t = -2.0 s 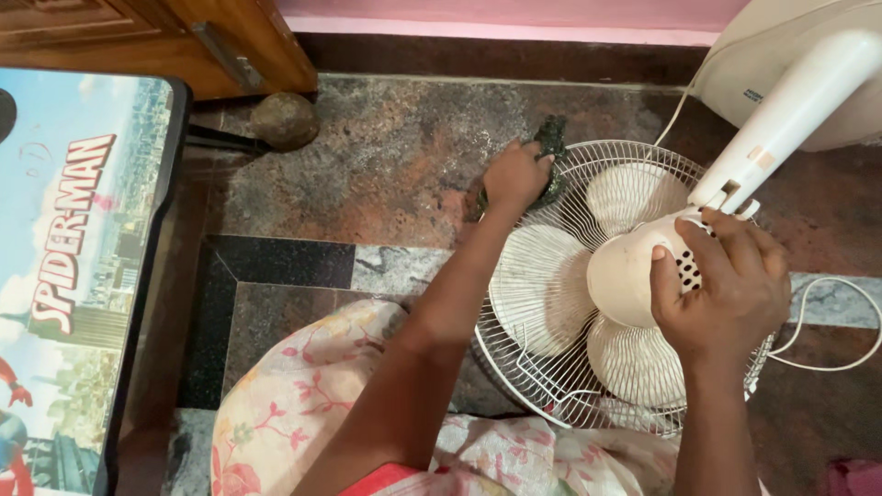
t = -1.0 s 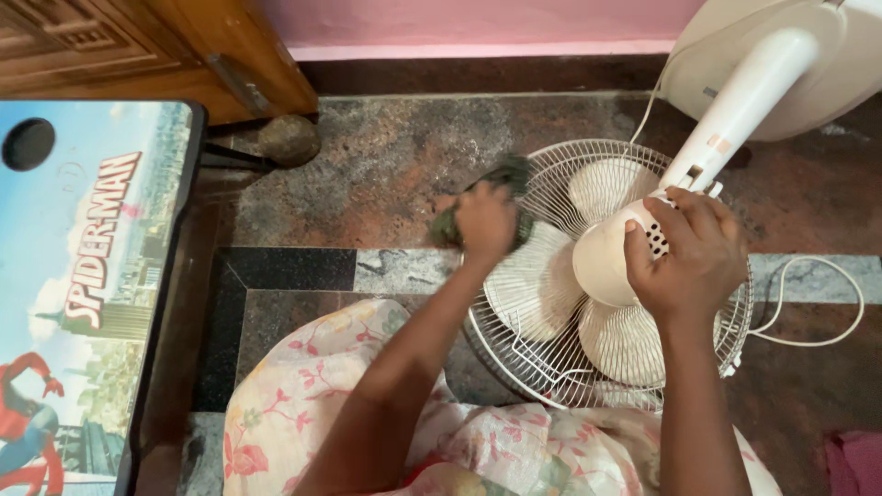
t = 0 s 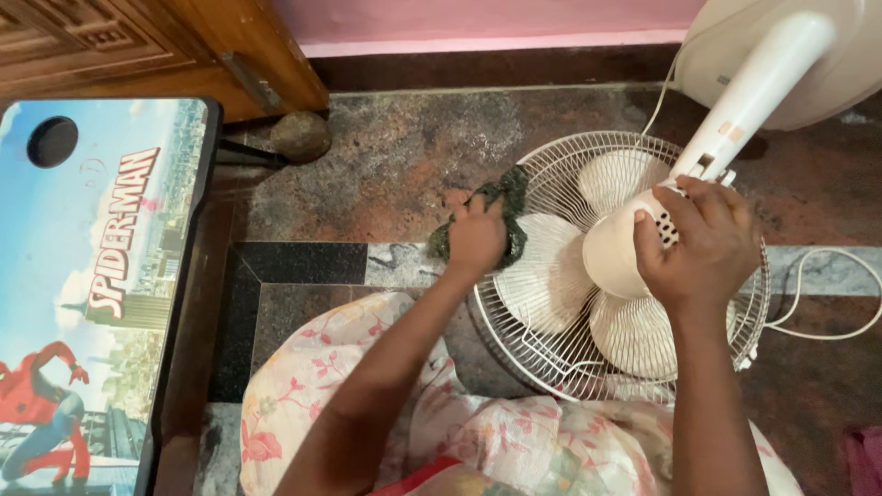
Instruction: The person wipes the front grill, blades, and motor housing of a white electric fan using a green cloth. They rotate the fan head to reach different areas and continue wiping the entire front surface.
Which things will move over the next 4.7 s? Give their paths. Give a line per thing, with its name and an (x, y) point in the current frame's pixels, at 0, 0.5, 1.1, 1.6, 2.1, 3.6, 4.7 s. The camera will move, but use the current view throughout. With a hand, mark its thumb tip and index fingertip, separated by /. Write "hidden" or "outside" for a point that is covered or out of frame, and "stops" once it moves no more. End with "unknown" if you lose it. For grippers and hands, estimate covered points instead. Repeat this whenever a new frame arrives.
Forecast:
white electric table fan: (637, 242) (633, 237) (632, 237) (638, 242) (647, 242) (662, 229) (649, 207)
dark green cloth: (499, 214) (546, 226) (537, 227) (552, 249) (539, 254) (562, 156) (539, 225)
left hand: (499, 216)/(504, 192) (536, 241)/(543, 219) (535, 249)/(542, 226) (567, 284)/(573, 265) (537, 281)/(545, 255) (501, 237)/(455, 203) (496, 192)/(488, 175)
right hand: (650, 218)/(660, 200) (653, 215)/(662, 198) (655, 218)/(661, 202) (654, 217)/(661, 200) (653, 216)/(664, 201) (558, 195)/(552, 150) (546, 264)/(538, 220)

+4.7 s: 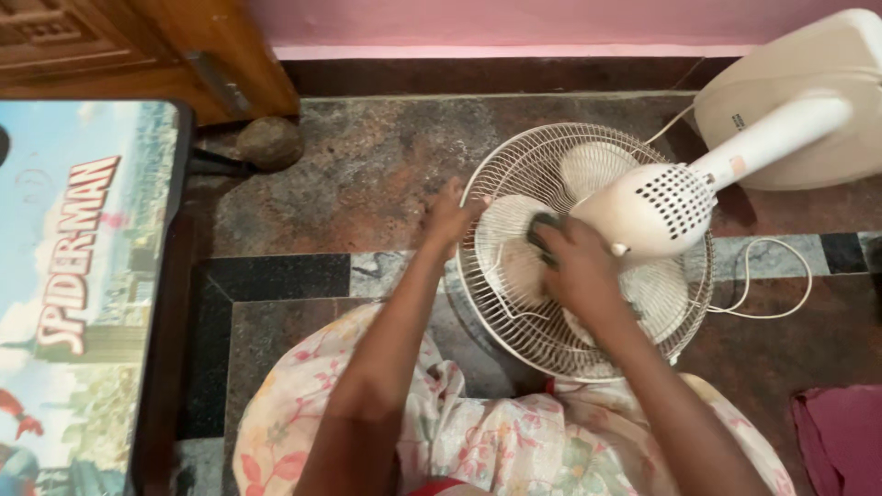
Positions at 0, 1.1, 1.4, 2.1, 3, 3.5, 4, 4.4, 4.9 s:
white electric table fan: (637, 214) (619, 220) (602, 207) (599, 201) (602, 200) (602, 201) (602, 196) (609, 198) (615, 201)
dark green cloth: (544, 234) (690, 318) (669, 339) (669, 272) (684, 261) (671, 275) (634, 267) (683, 278) (702, 296)
left hand: (489, 202)/(477, 184) (500, 283)/(467, 252) (469, 235)/(438, 208) (486, 270)/(455, 243) (487, 269)/(449, 236) (490, 267)/(449, 232) (488, 269)/(445, 237) (496, 268)/(451, 216) (554, 314)/(538, 243)
right hand: (552, 272)/(543, 229) (712, 289)/(695, 292) (692, 308)/(679, 311) (674, 267)/(689, 251) (697, 255)/(713, 244) (679, 284)/(703, 263) (627, 281)/(644, 250) (690, 282)/(710, 254) (715, 279)/(733, 256)

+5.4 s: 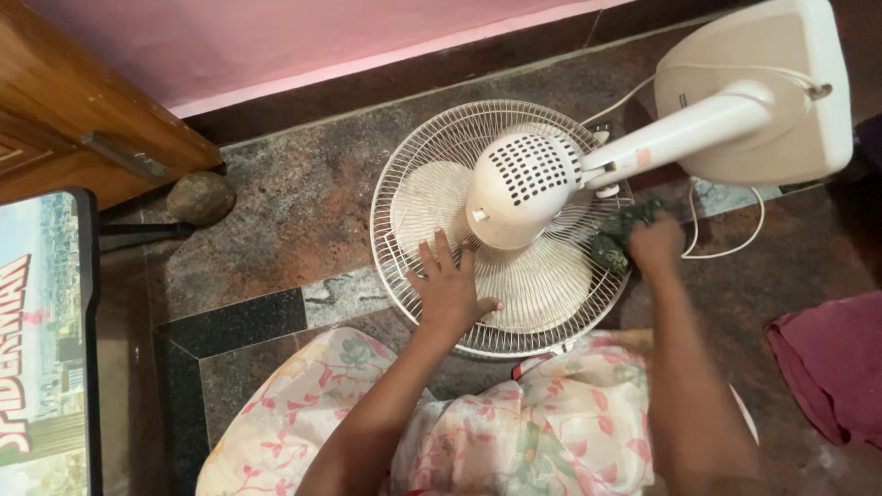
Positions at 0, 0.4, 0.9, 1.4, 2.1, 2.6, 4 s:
dark green cloth: (623, 231) (566, 243) (562, 246) (621, 250) (601, 240) (592, 236) (592, 235)
left hand: (501, 307)/(464, 242) (499, 306)/(465, 239) (499, 307)/(463, 240) (492, 298)/(466, 236) (480, 282)/(453, 234) (480, 283)/(450, 230) (479, 282)/(448, 225)
right hand: (637, 221)/(645, 214) (570, 251)/(574, 228) (570, 241)/(572, 224) (638, 233)/(646, 225) (625, 226)/(623, 213) (602, 214)/(626, 211) (597, 199)/(611, 220)

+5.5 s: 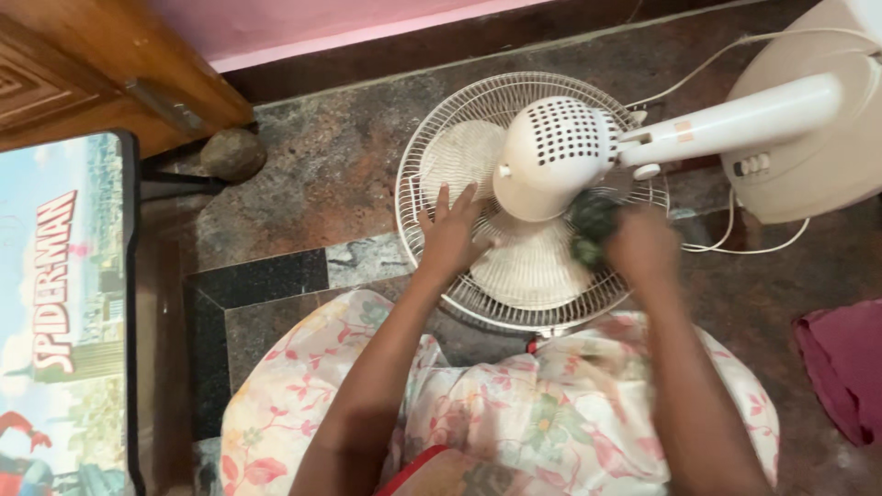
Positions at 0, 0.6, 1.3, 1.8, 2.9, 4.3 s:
white electric table fan: (557, 157) (562, 161) (539, 177) (532, 174) (524, 174) (520, 175)
dark green cloth: (593, 226) (498, 248) (445, 187) (483, 164) (495, 150) (425, 130)
left hand: (491, 251)/(480, 207) (457, 206)/(401, 182) (463, 210)/(433, 180) (491, 180)/(490, 170) (495, 169)/(492, 165) (422, 146)/(420, 146)
right hand: (612, 234)/(618, 224) (521, 271)/(515, 247) (507, 127)/(525, 114) (516, 131)/(525, 121) (522, 126)/(536, 115) (521, 124)/(534, 113)

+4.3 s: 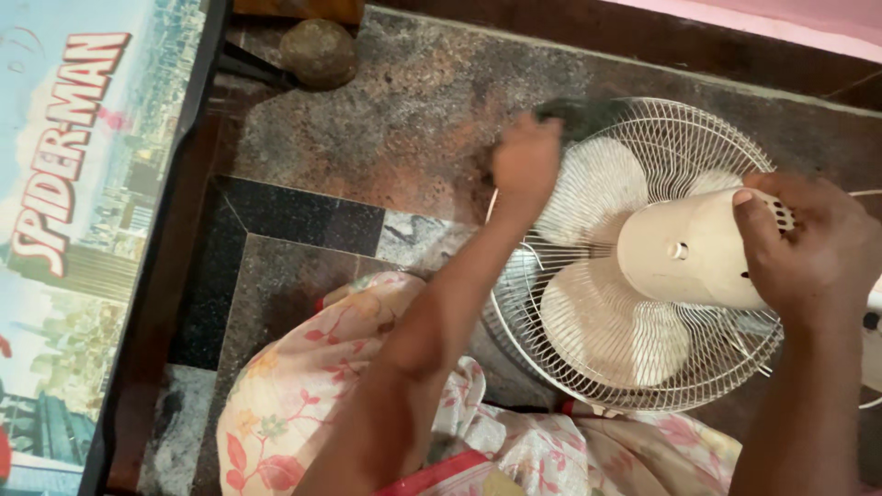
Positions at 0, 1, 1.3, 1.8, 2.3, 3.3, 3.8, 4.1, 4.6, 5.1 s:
white electric table fan: (696, 248) (696, 244) (692, 249) (699, 253) (703, 256) (715, 251) (717, 247) (721, 258) (730, 259) (732, 246)
dark green cloth: (568, 121) (641, 180) (614, 189) (575, 184) (556, 190) (554, 185) (505, 316) (481, 218) (493, 233) (530, 283)
left hand: (555, 139)/(551, 136) (599, 189)/(599, 186) (590, 209)/(584, 207) (559, 215)/(560, 210) (528, 213)/(530, 209) (511, 209)/(505, 193) (509, 231)/(508, 224) (500, 217)/(507, 212) (502, 205)/(514, 195) (515, 207)/(510, 221)
right hand: (742, 193)/(760, 184) (748, 193)/(757, 183) (741, 194)/(752, 182) (738, 199)/(749, 187) (742, 198)/(751, 186) (557, 195)/(567, 149) (538, 311)/(520, 290) (513, 226)/(492, 205) (521, 240)/(502, 225) (533, 329)/(518, 295)

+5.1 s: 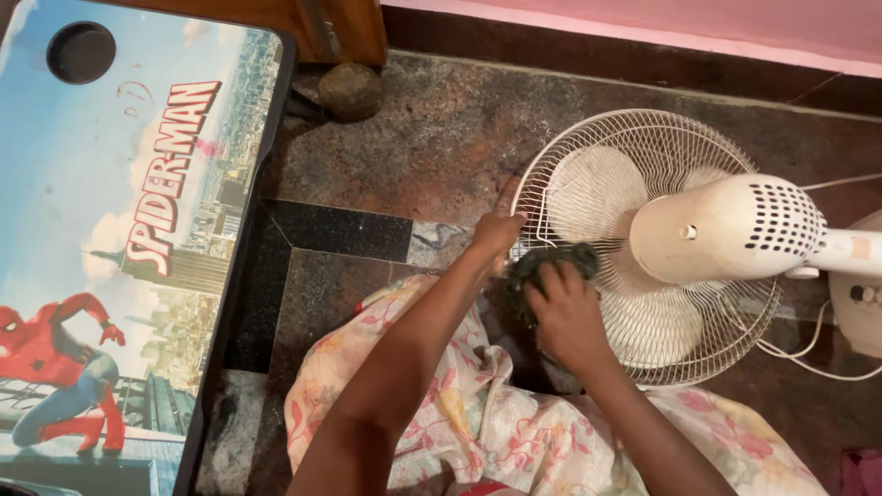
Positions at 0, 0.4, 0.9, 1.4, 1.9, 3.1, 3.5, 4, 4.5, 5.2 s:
white electric table fan: (717, 231) (704, 226) (700, 225) (699, 221) (700, 224) (690, 224) (690, 228) (687, 228) (700, 225) (742, 224)
dark green cloth: (549, 273) (546, 280) (537, 292) (653, 296) (678, 297) (766, 322) (761, 284) (761, 268) (774, 266) (789, 265)
left hand: (524, 213)/(519, 226) (529, 220)/(525, 222) (526, 222)/(526, 219) (523, 223)/(524, 219) (521, 223)/(523, 219) (517, 220)/(515, 219) (512, 218)/(511, 225) (513, 277)/(503, 222) (563, 324)/(604, 318) (610, 367)/(666, 363)
right hand: (554, 313)/(539, 284) (554, 317)/(542, 285) (546, 327)/(528, 294) (662, 322)/(664, 287) (682, 322)/(690, 286) (780, 326)/(788, 322) (760, 278)/(776, 271) (767, 266)/(779, 261) (778, 264)/(788, 258) (805, 255)/(811, 252)

